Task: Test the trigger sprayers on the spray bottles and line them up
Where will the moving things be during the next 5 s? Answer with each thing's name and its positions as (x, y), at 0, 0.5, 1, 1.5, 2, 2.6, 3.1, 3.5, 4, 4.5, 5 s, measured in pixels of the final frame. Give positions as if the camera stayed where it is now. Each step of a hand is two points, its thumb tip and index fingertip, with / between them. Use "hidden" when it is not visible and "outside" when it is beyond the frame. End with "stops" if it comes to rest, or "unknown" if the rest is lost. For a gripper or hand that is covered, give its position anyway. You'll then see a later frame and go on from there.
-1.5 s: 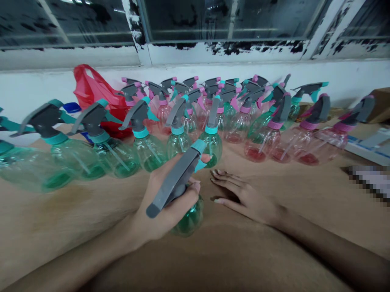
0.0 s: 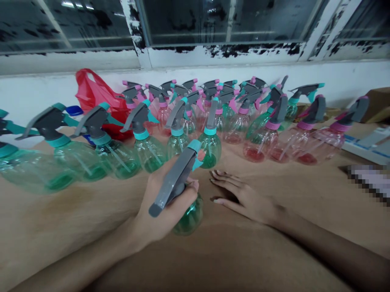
green spray bottle with grey and teal trigger: (184, 202) (187, 199) (246, 179) (249, 154) (236, 139) stops
pink spray bottle with grey and pink trigger: (264, 139) (264, 139) (264, 139) (264, 139) (264, 139) (264, 139) (263, 136) (275, 157) (242, 196) (208, 196) (207, 193)
left hand: (195, 182)/(200, 179) (197, 176)/(203, 182) (256, 161)/(260, 160) (263, 155)/(249, 128) (224, 210)/(226, 186) (239, 191)/(241, 175) (243, 185)/(248, 176) (246, 176)/(247, 170) (270, 177)/(268, 149) (216, 176)/(234, 151) (218, 177)/(235, 158)
right hand: (218, 203)/(210, 181) (218, 216)/(208, 186) (240, 218)/(243, 176) (244, 169)/(251, 149) (232, 149)/(245, 134) (283, 135)/(280, 129) (261, 132)/(268, 129) (269, 161)/(281, 155) (223, 213)/(231, 186) (190, 239)/(203, 179) (230, 207)/(221, 182)

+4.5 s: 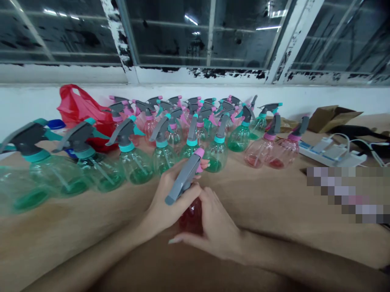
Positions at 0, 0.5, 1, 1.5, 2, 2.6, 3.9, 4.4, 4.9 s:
left hand: (196, 184)/(209, 161) (197, 184)/(211, 167) (198, 184)/(210, 170) (197, 185)/(206, 180) (196, 184)/(202, 187) (196, 181)/(200, 185) (197, 180)/(204, 179) (196, 180)/(201, 176) (197, 178)/(199, 182)
right hand: (173, 246)/(186, 187) (212, 213)/(205, 190) stops

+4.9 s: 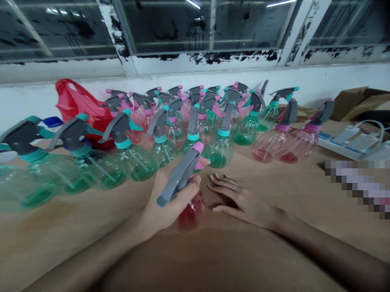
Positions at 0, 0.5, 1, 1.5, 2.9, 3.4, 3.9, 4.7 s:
left hand: (196, 176)/(199, 181) (198, 177)/(204, 167) (197, 176)/(204, 168) unknown

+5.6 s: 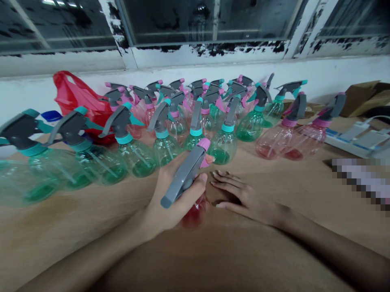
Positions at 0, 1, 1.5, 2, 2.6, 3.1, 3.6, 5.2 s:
pink spray bottle with grey and pink trigger: hidden hidden (189, 199) (194, 197) (246, 184) (269, 155) (251, 137) (251, 138)
pink spray bottle with grey and pink trigger: (279, 136) (279, 136) (279, 136) (279, 136) (279, 136) (279, 136) (279, 136) (276, 155)
right hand: (221, 208)/(211, 182) (222, 208)/(211, 183) (222, 208)/(211, 181) (224, 218)/(213, 179) (245, 230)/(238, 171) (262, 169)/(268, 155) (246, 145)/(256, 131) (278, 152)/(287, 145)

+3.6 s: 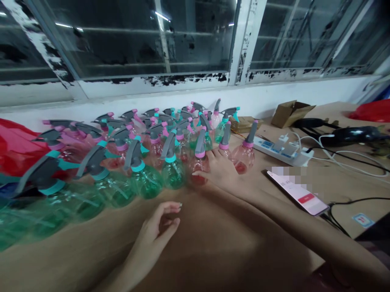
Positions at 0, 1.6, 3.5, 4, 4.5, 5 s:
pink spray bottle with grey and pink trigger: (223, 152) (219, 180) (100, 260) (102, 260) (101, 260) (94, 264)
left hand: (176, 217)/(179, 209) (184, 228)/(187, 218) (99, 243)/(109, 236) (103, 243)/(119, 227) (100, 244)/(122, 218) (95, 244)/(108, 239)
right hand: (196, 172)/(205, 157) (213, 181)/(223, 172) (160, 250)/(155, 220) (163, 247)/(157, 220) stops

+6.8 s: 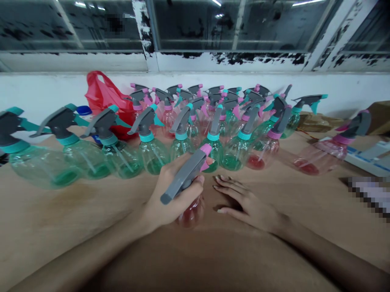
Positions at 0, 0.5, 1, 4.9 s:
left hand: (200, 178)/(204, 179) (196, 182)/(208, 176) (195, 185)/(202, 186) unknown

